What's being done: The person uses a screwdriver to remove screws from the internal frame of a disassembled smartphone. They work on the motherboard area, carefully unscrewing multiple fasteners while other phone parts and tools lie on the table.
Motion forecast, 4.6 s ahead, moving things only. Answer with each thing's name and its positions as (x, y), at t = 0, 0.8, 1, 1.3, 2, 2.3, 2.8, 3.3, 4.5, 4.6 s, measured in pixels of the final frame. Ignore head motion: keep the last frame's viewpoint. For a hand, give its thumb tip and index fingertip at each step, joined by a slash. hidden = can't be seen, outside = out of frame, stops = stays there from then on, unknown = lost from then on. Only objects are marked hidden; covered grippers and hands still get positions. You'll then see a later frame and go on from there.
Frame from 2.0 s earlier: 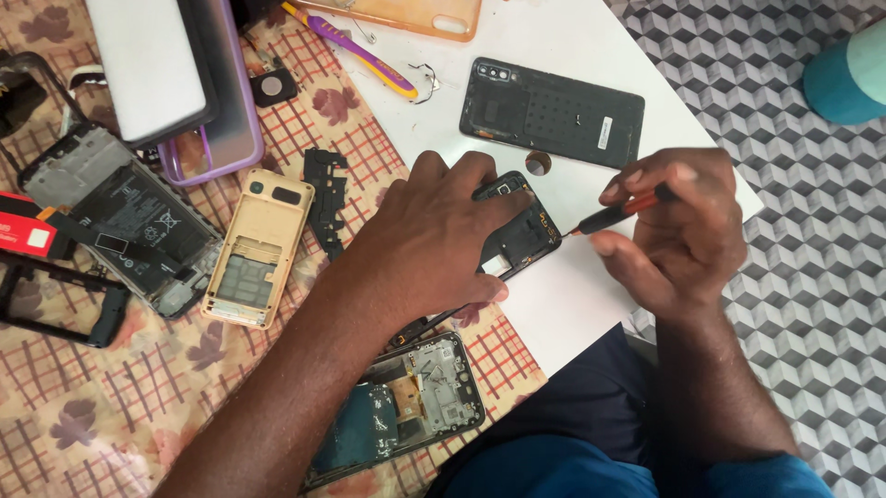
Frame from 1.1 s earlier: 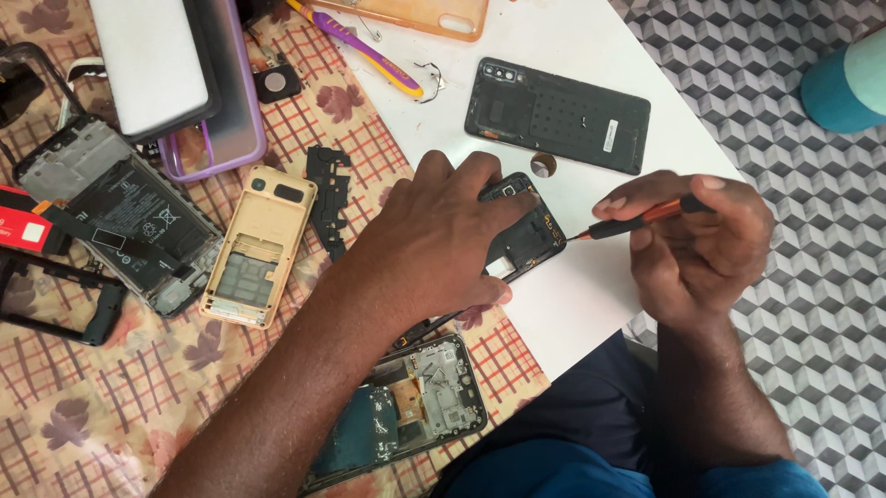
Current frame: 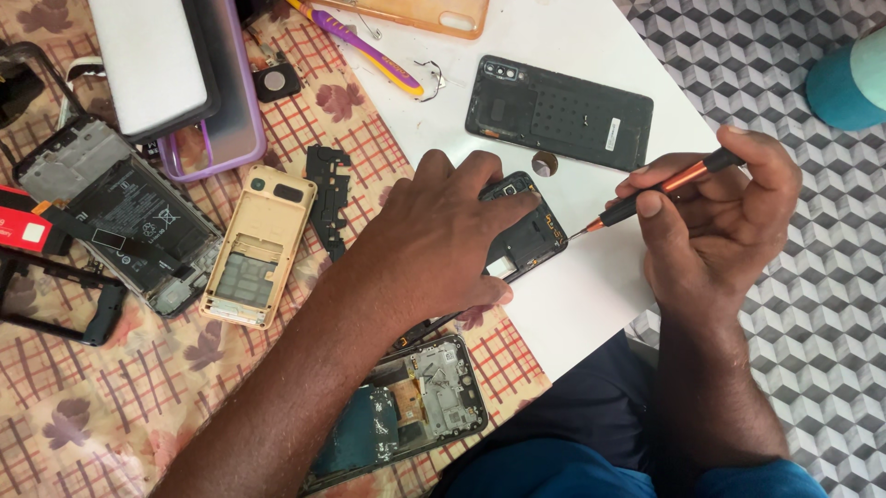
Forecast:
orange and black precision screwdriver: (659, 190) (652, 199) (663, 201) (663, 202) (656, 204) (670, 214) (670, 215) (668, 209) (647, 218) (644, 216)
right hand: (651, 187)/(722, 145) (645, 199)/(718, 162) (655, 198)/(729, 164) (651, 200)/(722, 164) (646, 206)/(720, 176) (660, 209)/(744, 188) (658, 212)/(741, 187) (663, 207)/(744, 179) (635, 231)/(717, 188) (629, 231)/(710, 185)

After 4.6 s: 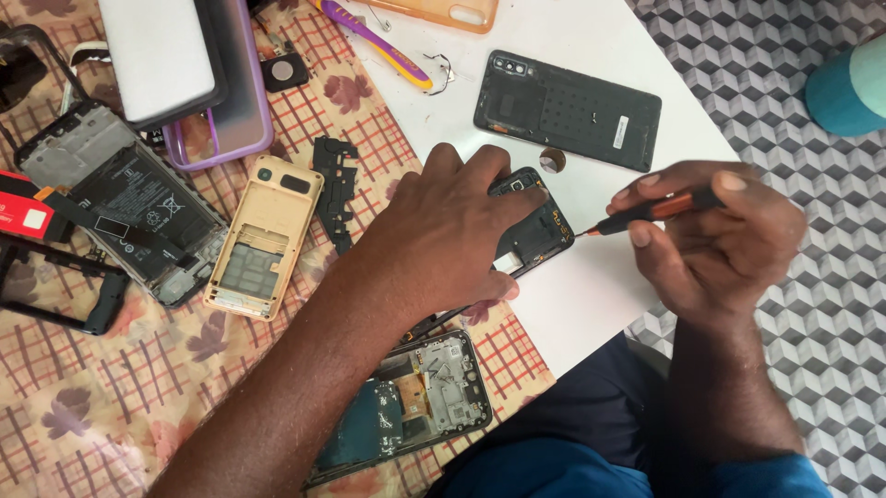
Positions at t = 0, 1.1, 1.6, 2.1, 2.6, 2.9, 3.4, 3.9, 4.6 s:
orange and black precision screwdriver: (653, 212) (647, 197) (646, 203) (645, 199) (657, 207) (661, 212) (662, 210) (672, 209) (674, 205)
right hand: (637, 226)/(722, 181) (638, 210)/(704, 153) (638, 218)/(694, 164) (619, 229)/(709, 164) (648, 218)/(731, 172) (657, 223)/(746, 180) (654, 222)/(744, 178) (657, 217)/(765, 184) (658, 215)/(765, 174)

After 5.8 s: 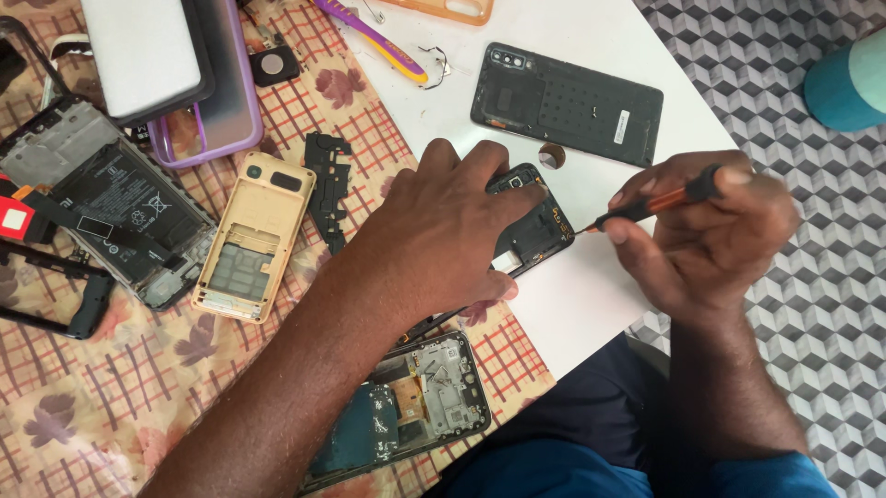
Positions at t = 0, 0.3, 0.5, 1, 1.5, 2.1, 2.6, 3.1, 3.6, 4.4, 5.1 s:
orange and black precision screwdriver: (651, 206) (653, 210) (659, 213) (663, 212) (668, 206) (672, 203) (671, 205) (661, 206) (660, 216) (666, 229) (661, 218)
left hand: (484, 309)/(529, 200) (485, 310)/(528, 199) (486, 309)/(532, 197) (484, 311)/(531, 201) (480, 313)/(531, 201) (488, 313)/(530, 202) (492, 314)/(534, 200) (487, 314)/(532, 203) (499, 310)/(535, 200) stops
right hand: (616, 233)/(720, 172) (626, 234)/(731, 182) (647, 225)/(739, 189) (638, 230)/(752, 186) (649, 221)/(754, 176) (647, 216)/(754, 163) (649, 220)/(757, 169) (636, 226)/(740, 181) (627, 240)/(739, 187) (666, 226)/(752, 204) (632, 237)/(749, 190)

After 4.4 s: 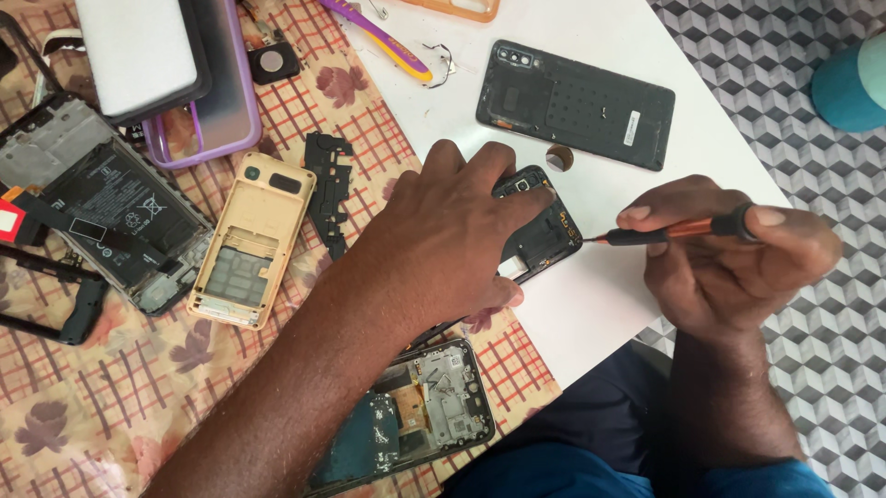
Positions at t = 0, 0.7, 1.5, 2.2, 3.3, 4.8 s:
orange and black precision screwdriver: (667, 232) (663, 221) (664, 215) (710, 207) (562, 255) (576, 303)
black smartphone with exposed inner frame: (529, 234) (528, 234) (528, 235) (527, 234) (516, 241) (518, 248)
left hand: (506, 310)/(536, 202) (504, 310)/(535, 202) (497, 311)/(534, 204) (485, 315)/(537, 202) (497, 307)/(529, 208) (476, 329)/(539, 214)
right hand: (667, 229)/(756, 208) (633, 239)/(753, 194) (632, 235)/(751, 184) (665, 229)/(746, 164) (590, 270)/(548, 219) (612, 272)/(569, 276)

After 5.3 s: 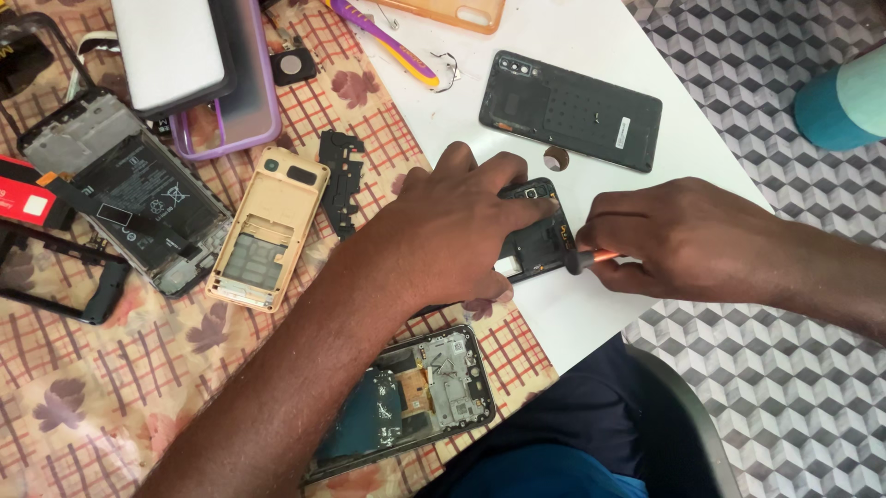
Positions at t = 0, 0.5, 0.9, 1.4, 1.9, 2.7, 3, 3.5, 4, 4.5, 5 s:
orange and black precision screwdriver: (604, 256) (581, 251) (564, 270) (608, 242) (592, 250) (562, 267) (570, 285) (642, 228) (708, 229) (721, 230) (683, 223)
right hand: (601, 274)/(589, 248) (587, 275)/(587, 250) (588, 271)/(577, 246) (605, 262)/(580, 234) (588, 274)/(586, 248) (587, 275)/(580, 244) (591, 257)/(583, 250) (610, 234)/(597, 216) (695, 235)/(679, 217) (701, 227)/(797, 170) (659, 226)/(735, 167)

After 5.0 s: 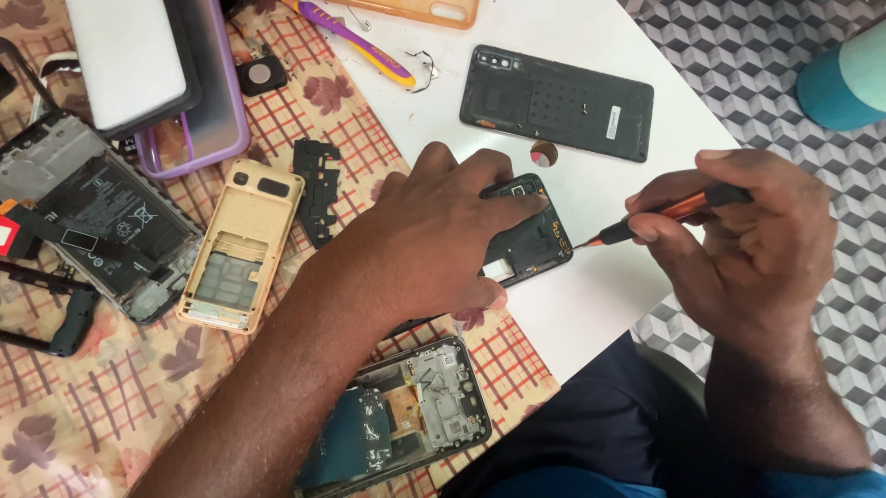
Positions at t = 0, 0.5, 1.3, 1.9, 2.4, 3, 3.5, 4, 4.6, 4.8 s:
right hand: (641, 220)/(711, 156) (638, 220)/(696, 153) (617, 249)/(732, 183) (632, 242)/(739, 186) (633, 235)/(743, 176) (617, 237)/(740, 180) (630, 238)/(745, 187) (624, 241)/(744, 187) (614, 237)/(757, 180) (615, 239)/(756, 176)

